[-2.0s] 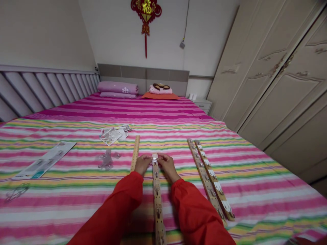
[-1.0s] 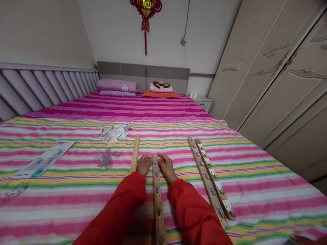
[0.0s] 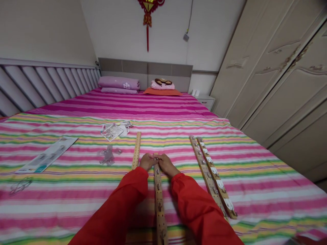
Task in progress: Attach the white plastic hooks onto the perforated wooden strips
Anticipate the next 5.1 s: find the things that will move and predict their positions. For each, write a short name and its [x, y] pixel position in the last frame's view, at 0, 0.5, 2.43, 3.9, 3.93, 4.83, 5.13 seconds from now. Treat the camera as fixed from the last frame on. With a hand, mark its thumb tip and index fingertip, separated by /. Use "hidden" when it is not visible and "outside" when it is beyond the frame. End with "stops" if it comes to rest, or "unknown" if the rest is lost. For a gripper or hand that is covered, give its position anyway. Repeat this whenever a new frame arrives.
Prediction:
perforated wooden strip with clear hooks: [159, 191] [159, 194] hidden [196, 174] stops
light perforated wooden strip: [136, 157] [136, 157] [136, 157] [136, 157] [136, 157] [138, 164] [145, 170]
clear plastic adhesive hook: [157, 160] [156, 159] hidden [187, 141] stops
left hand: [157, 162]/[153, 159] [156, 162]/[152, 159] [113, 178]/[114, 175] [112, 179]/[114, 176] stops

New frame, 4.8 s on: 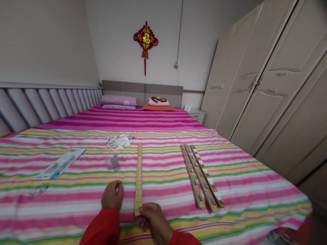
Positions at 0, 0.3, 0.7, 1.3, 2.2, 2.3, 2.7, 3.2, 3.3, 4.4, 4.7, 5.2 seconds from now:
light perforated wooden strip: [139, 174] [146, 178] [152, 179] stops
clear plastic adhesive hook: hidden hidden hidden [111, 169] [125, 172] [124, 174] [128, 181] [148, 204] [151, 208] [155, 215] [155, 205] [154, 207]
left hand: [119, 184]/[120, 183] [119, 185]/[120, 183] [111, 177]/[110, 176] [110, 171]/[110, 172] [120, 175]/[118, 174] [119, 175]/[117, 174] [124, 176]/[123, 175] [148, 198]/[146, 195] [150, 203]/[147, 199] [152, 215]/[149, 214] [154, 205]/[151, 205] [154, 207]/[150, 208]
right hand: [138, 207]/[138, 214] [150, 215]/[147, 222] [158, 217]/[154, 224] [164, 214]/[158, 218] [162, 202]/[160, 205] [161, 202]/[159, 205] [158, 199]/[156, 202] [154, 206]/[154, 208] [157, 207]/[157, 210] [160, 206]/[159, 207] [157, 197]/[158, 200] [156, 199]/[157, 201]

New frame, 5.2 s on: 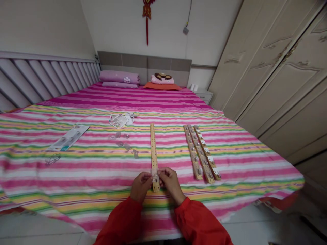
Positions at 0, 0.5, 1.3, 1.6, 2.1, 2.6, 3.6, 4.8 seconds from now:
clear plastic adhesive hook: [135, 153] [135, 153] [135, 153] [135, 153] [135, 153] [135, 153] [146, 158] [155, 159]
left hand: [156, 177]/[152, 177] [156, 177]/[152, 177] [155, 169]/[153, 176] [158, 167]/[153, 174] [160, 169]/[153, 175] [158, 167]/[153, 173] [145, 158]/[140, 164] [156, 155]/[153, 156]
right hand: [157, 170]/[158, 172] [157, 171]/[158, 172] [159, 175]/[160, 180] [156, 182]/[156, 182] [153, 177]/[158, 183] [158, 179]/[158, 182] [161, 169]/[160, 164] [158, 160]/[158, 161]

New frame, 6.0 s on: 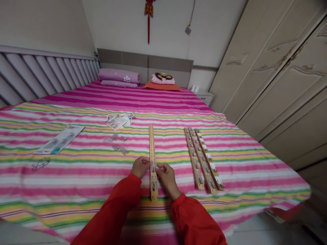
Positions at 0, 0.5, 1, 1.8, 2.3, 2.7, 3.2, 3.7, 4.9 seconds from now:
clear plastic adhesive hook: [124, 150] [124, 150] [124, 150] [124, 150] [122, 152] [136, 156] [151, 159] [153, 153] [153, 155]

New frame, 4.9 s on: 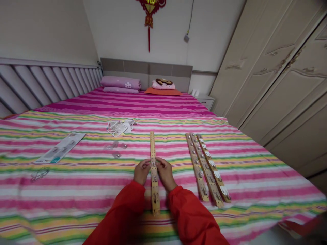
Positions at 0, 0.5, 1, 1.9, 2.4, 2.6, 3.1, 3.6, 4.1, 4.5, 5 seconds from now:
light perforated wooden strip: [154, 168] [154, 168] [154, 168] [155, 183] stops
clear plastic adhesive hook: [155, 198] [156, 198] [156, 198] [156, 220] stops
clear plastic adhesive hook: [155, 178] [155, 179] [154, 178] [155, 195] stops
clear plastic adhesive hook: [154, 163] [154, 164] [153, 163] [154, 176] stops
clear plastic adhesive hook: [117, 155] [117, 155] [117, 155] [117, 155] [117, 155] [117, 157] [128, 165] [148, 175] [154, 176] [153, 173] [152, 169]
left hand: [152, 164]/[151, 160] [152, 165]/[155, 160] [153, 164]/[153, 158] [153, 177]/[155, 173] [120, 158]/[120, 152] [119, 156]/[121, 155] [129, 163]/[127, 160] [145, 171]/[143, 169] [152, 175]/[150, 176] [152, 172]/[151, 169] [153, 173]/[152, 169]
right hand: [156, 163]/[155, 158] [157, 163]/[152, 159] [157, 163]/[153, 156] [156, 174]/[154, 167] [157, 172]/[157, 166] [158, 172]/[157, 167] [159, 171]/[159, 166] [150, 182]/[154, 177] [158, 172]/[158, 176] [158, 167]/[159, 171] [156, 172]/[156, 174]

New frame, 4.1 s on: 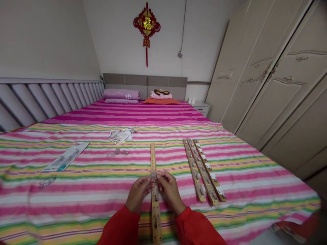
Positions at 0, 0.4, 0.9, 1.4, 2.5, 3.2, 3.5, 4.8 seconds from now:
clear plastic adhesive hook: [154, 178] [153, 175] [152, 172] [154, 168] stops
left hand: [152, 177]/[150, 178] [152, 174]/[151, 173] [153, 175]/[153, 172] [153, 167]/[153, 165] [153, 165]/[151, 164] [152, 167]/[151, 164] [153, 168]/[153, 166] [153, 169]/[155, 165]
right hand: [158, 174]/[158, 179] [158, 170]/[159, 174] [156, 174]/[156, 176] [158, 168]/[157, 168] [157, 167]/[156, 167] [157, 168]/[155, 164] [157, 169]/[154, 165] [157, 166]/[154, 165]

